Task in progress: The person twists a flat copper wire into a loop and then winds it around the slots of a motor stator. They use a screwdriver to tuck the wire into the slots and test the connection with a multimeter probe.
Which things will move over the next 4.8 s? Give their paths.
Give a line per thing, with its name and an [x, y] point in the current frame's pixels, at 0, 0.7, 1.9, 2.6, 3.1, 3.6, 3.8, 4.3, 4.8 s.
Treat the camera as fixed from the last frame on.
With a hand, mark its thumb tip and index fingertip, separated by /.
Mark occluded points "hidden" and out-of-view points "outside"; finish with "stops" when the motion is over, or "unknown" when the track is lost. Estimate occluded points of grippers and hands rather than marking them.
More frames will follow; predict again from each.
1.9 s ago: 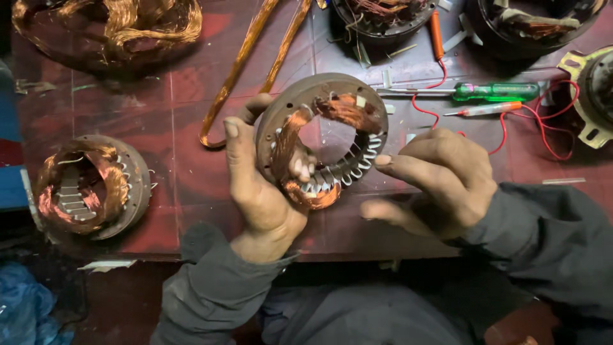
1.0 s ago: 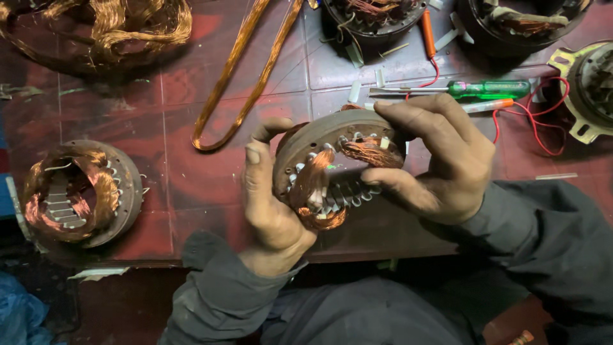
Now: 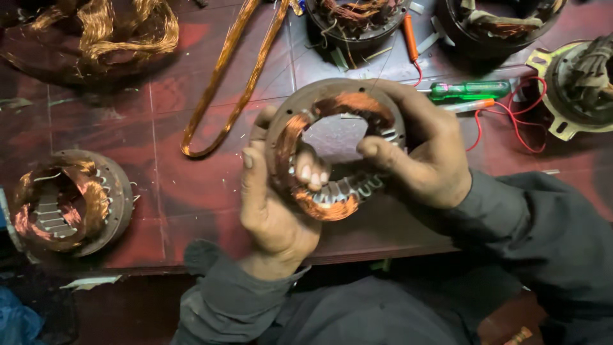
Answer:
motor stator with three copper coils: [337, 149] [327, 177] [344, 132] [338, 140] [332, 143] [333, 143] [335, 143] [337, 142] [343, 143]
left hand: [245, 151]/[276, 115] [225, 163]/[275, 139] [301, 165]/[284, 108] [308, 167]/[287, 111] [303, 168]/[286, 116] [305, 165]/[284, 113] [312, 168]/[286, 110] [338, 183]/[296, 115] [345, 184]/[302, 114]
right hand: [365, 145]/[366, 87] [365, 195]/[379, 121] [380, 106]/[356, 85] [375, 179]/[376, 141] [363, 191]/[367, 164] [368, 158]/[366, 156] [372, 157]/[364, 152] [381, 186]/[376, 139] [380, 171]/[388, 136]

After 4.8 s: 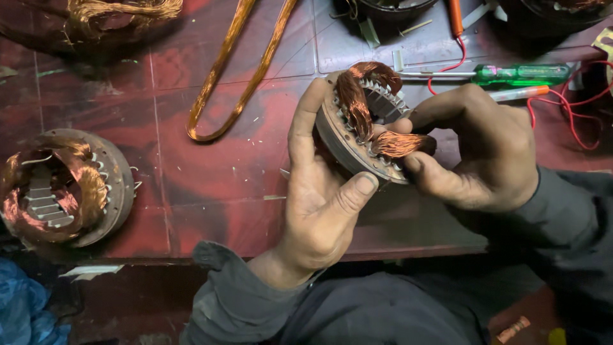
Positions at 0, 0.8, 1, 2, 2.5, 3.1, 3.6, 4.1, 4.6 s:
motor stator with three copper coils: [369, 125] [366, 127] [366, 124] [384, 117] [410, 119] [412, 118] [406, 122] [414, 120] [410, 123]
left hand: [373, 175]/[321, 88] [371, 178]/[319, 90] [372, 181]/[316, 90] [410, 181]/[316, 107] [429, 186]/[331, 97] [407, 168]/[335, 81] [395, 161]/[329, 80] [425, 178]/[358, 68] [419, 189]/[358, 73]
right hand: [409, 158]/[422, 117] [408, 162]/[436, 119] [403, 160]/[435, 120] [438, 130]/[435, 100] [464, 119]/[449, 110] [463, 125]/[447, 115] [460, 129]/[444, 123] [465, 135]/[482, 85] [448, 150]/[461, 133]

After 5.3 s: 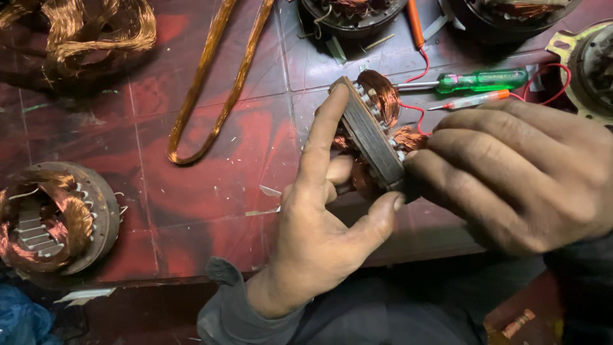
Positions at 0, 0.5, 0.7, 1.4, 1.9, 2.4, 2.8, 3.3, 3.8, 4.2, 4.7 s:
motor stator with three copper coils: [375, 136] [374, 137] [374, 136] [373, 135] [341, 138] [319, 164] [318, 160] stops
green-handled screwdriver: [452, 83] [452, 83] [452, 83] [452, 83] [452, 83] [452, 83] [452, 83] [452, 83] [452, 83] [452, 83] [443, 99]
left hand: [395, 200]/[328, 93] [394, 199]/[326, 88] [390, 201]/[325, 92] [391, 197]/[319, 94] [344, 195]/[280, 102] [332, 228]/[257, 137] [316, 228]/[262, 118] [309, 220]/[260, 118] [298, 209]/[271, 180] [279, 203]/[268, 197] [258, 225]/[243, 221]
right hand: [425, 167]/[418, 140] [422, 164]/[416, 125] [416, 165]/[420, 130] [408, 153]/[444, 131] [439, 110]/[459, 85] [468, 74]/[480, 49] [489, 63]/[499, 37] [482, 95]/[466, 74] [467, 117]/[460, 100] [452, 45]/[453, 26] [422, 49]/[449, 46]

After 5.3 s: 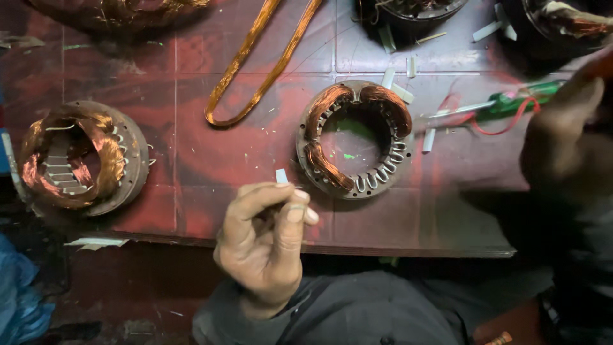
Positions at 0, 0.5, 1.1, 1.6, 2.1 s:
orange test probe with red lead: [600, 67] [373, 236] [285, 212] hidden hidden
green-handled screwdriver: [500, 104] [510, 126] stops
left hand: [296, 204]/[285, 184] [339, 264]/[348, 243] [299, 193]/[294, 170] [284, 179]/[277, 158] [282, 181]/[277, 161]
right hand: [515, 122]/[534, 111] [403, 219]/[410, 217] [519, 109]/[534, 61] [467, 11]/outside [417, 10]/outside

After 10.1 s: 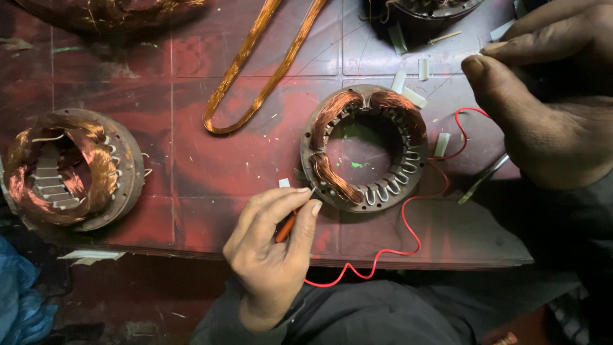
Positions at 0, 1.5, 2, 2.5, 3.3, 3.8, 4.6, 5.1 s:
orange test probe with red lead: [285, 227] [285, 229] [270, 225] [269, 218] [268, 229] [287, 215] [375, 271] [467, 218]
clear tester probe with orange cap: hidden hidden hidden hidden [538, 37] [554, 45] [381, 254] [331, 244]
left hand: [314, 200]/[300, 191] [311, 204]/[298, 193] [268, 214]/[281, 182] [259, 204]/[269, 176] [268, 200]/[269, 177] [305, 195]/[293, 183] [398, 340]/[388, 317] [308, 243]/[293, 216]

